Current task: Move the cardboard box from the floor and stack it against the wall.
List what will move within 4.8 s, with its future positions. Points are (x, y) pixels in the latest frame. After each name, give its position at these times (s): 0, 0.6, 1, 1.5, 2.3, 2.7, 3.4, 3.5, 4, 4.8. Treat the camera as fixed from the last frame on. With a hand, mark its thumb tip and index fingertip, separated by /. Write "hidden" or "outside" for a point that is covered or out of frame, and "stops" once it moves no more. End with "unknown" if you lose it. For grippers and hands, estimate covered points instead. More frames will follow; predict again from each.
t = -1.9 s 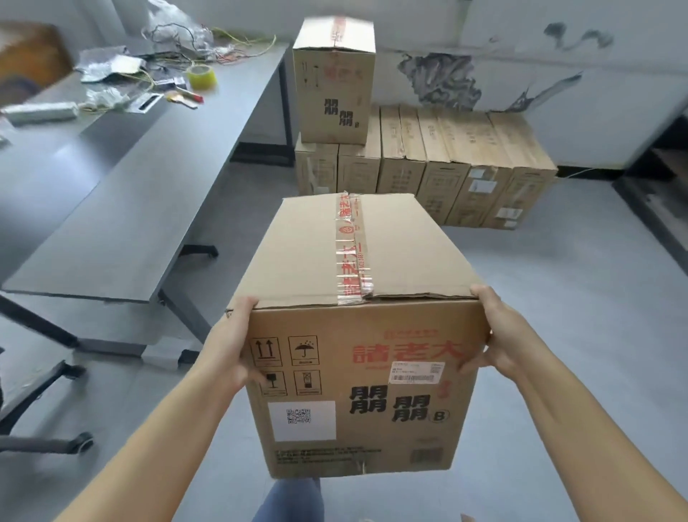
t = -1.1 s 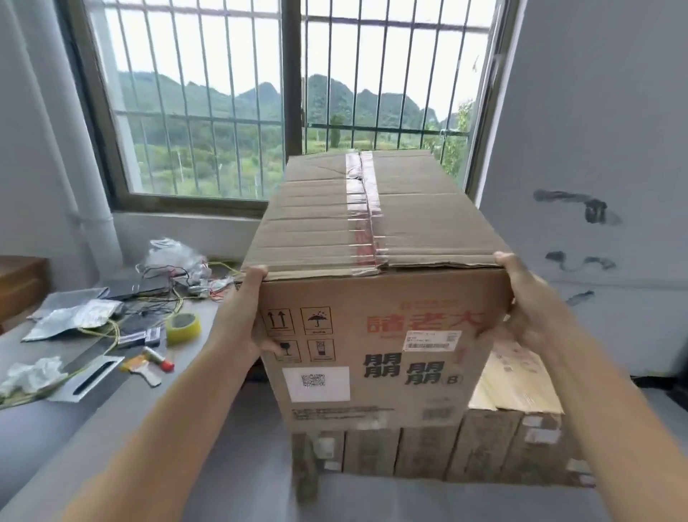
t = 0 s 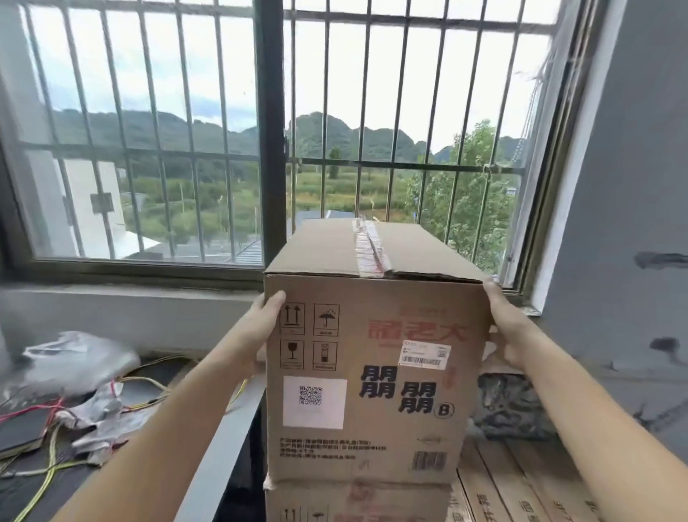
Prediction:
cardboard box with red and black print: (373, 350) (368, 353) (379, 387) (379, 387) hidden hidden hidden hidden hidden hidden
left hand: (279, 287)/(287, 291) (270, 336)/(268, 309) outside outside unknown
right hand: (487, 272)/(464, 289) (467, 325)/(486, 307) outside outside unknown

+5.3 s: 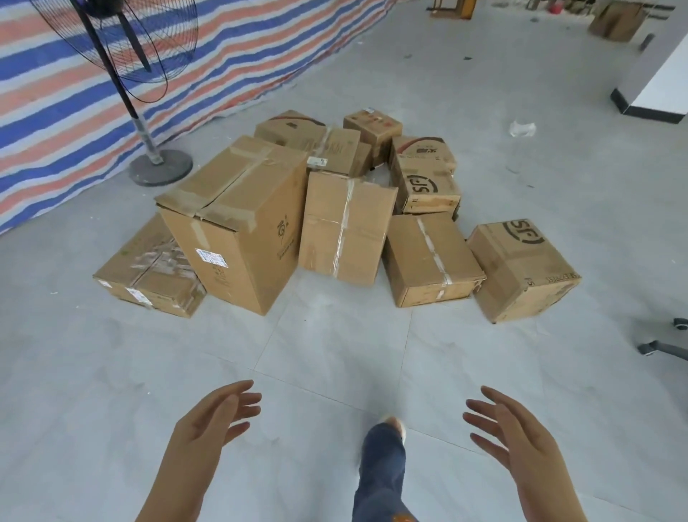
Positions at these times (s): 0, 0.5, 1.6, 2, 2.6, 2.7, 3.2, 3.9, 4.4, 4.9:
flat cardboard box with crossed clear tape: (345, 227) (345, 227) (345, 227) (342, 226) (344, 240) (346, 240) (343, 225) (439, 368) outside outside
left hand: (228, 397)/(253, 387) (330, 242)/(342, 233) (352, 253)/(355, 255) (342, 282)/(347, 291) (322, 286)/(328, 291) (322, 284)/(330, 284) (373, 271)/(379, 268) (640, 462)/(618, 483) outside outside
right hand: (497, 408)/(477, 393) (477, 201)/(465, 195) (368, 194)/(361, 183) (368, 194)/(364, 182) (363, 190)/(360, 192) (364, 190)/(363, 195) (359, 164)/(355, 170) (360, 264)/(365, 251) (366, 435)/(374, 427) outside

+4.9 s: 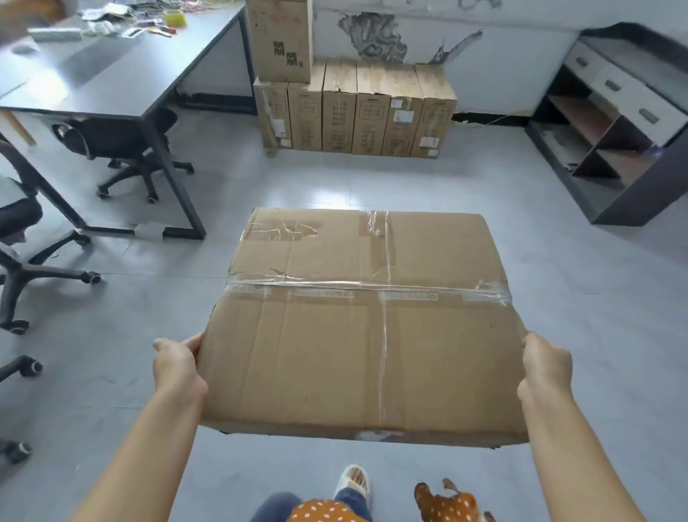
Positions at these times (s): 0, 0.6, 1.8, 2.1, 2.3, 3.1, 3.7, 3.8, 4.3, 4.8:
flat cardboard box with crossed clear tape: (365, 325) (356, 192) (379, 88) (377, 70) (372, 59) (361, 58) (352, 76) (352, 76) (346, 73) (346, 76)
left hand: (160, 343)/(210, 328) (233, 162)/(253, 165) (312, 51)/(321, 52) (314, 28)/(321, 32) (316, 14)/(322, 20) (322, 21)/(325, 21) (317, 45)/(312, 45) (317, 45)/(312, 45) (320, 40)/(314, 40) (336, 4)/outside
right hand: (525, 348)/(535, 348) (454, 182)/(451, 179) (437, 60)/(434, 55) (428, 37)/(425, 36) (421, 26)/(418, 26) (397, 23)/(395, 24) (385, 50)/(387, 50) (385, 48)/(387, 48) (380, 44)/(385, 45) (380, 9)/(381, 1)

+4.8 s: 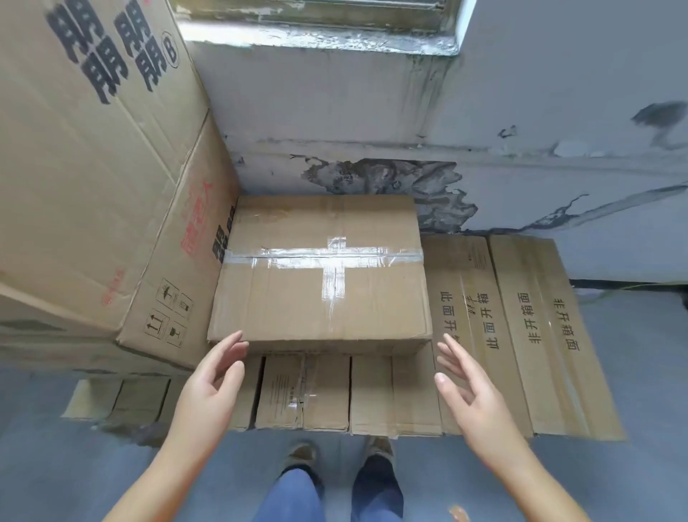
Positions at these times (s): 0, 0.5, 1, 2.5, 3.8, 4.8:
left hand: (237, 364)/(249, 333) (244, 453)/(277, 436) outside unknown
right hand: (435, 375)/(441, 336) outside unknown

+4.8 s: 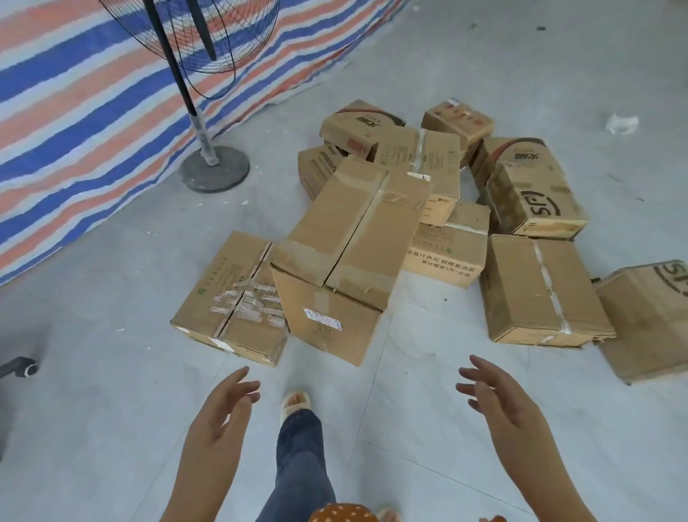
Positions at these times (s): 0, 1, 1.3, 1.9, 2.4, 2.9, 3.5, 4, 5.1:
tall cardboard box with white label: (346, 256) (356, 260) (363, 258) (376, 257) (386, 216) (358, 224) outside outside hidden
left hand: (243, 398)/(253, 371) (287, 256)/(287, 257) (297, 252)/(295, 254) (309, 199)/(304, 202) (312, 159)/(310, 161) (323, 196)/(320, 204) outside unknown
right hand: (477, 386)/(467, 360) (377, 291)/(378, 290) (391, 292)/(391, 289) (429, 258)/(425, 252) (470, 202)/(462, 201) (486, 172)/(476, 170) (241, 427)/(230, 379) outside unknown

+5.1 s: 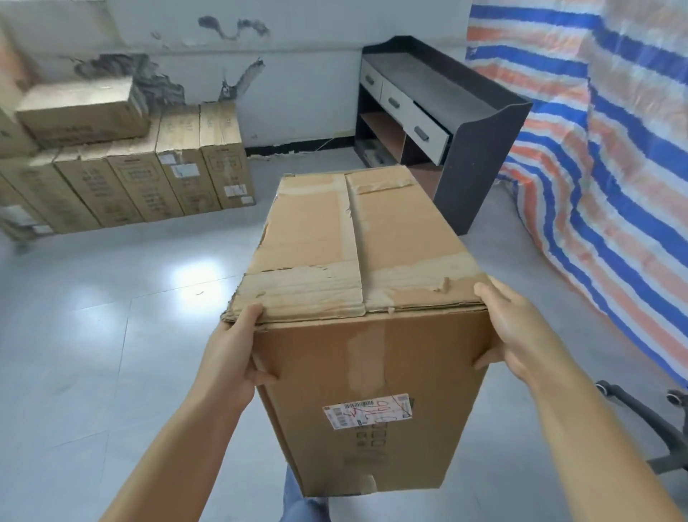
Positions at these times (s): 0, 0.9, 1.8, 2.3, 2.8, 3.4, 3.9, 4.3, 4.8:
tall cardboard box with white label: (360, 323) (317, 143) (296, 79) (285, 68) (268, 82) (262, 99) stops
left hand: (261, 301)/(263, 304) (260, 110)/(262, 111) (256, 48)/(257, 51) (253, 45)/(253, 48) (246, 82)/(247, 84) (244, 117)/(247, 120) (242, 111)/(243, 109) (243, 89)/(245, 92) (249, 48)/(251, 45)
right hand: (478, 285)/(457, 277) (375, 101)/(371, 99) (336, 52)/(339, 55) (318, 48)/(318, 51) (300, 87)/(301, 89) (294, 115)/(297, 123) (292, 109)/(293, 113) (290, 88)/(294, 94) (302, 47)/(302, 47)

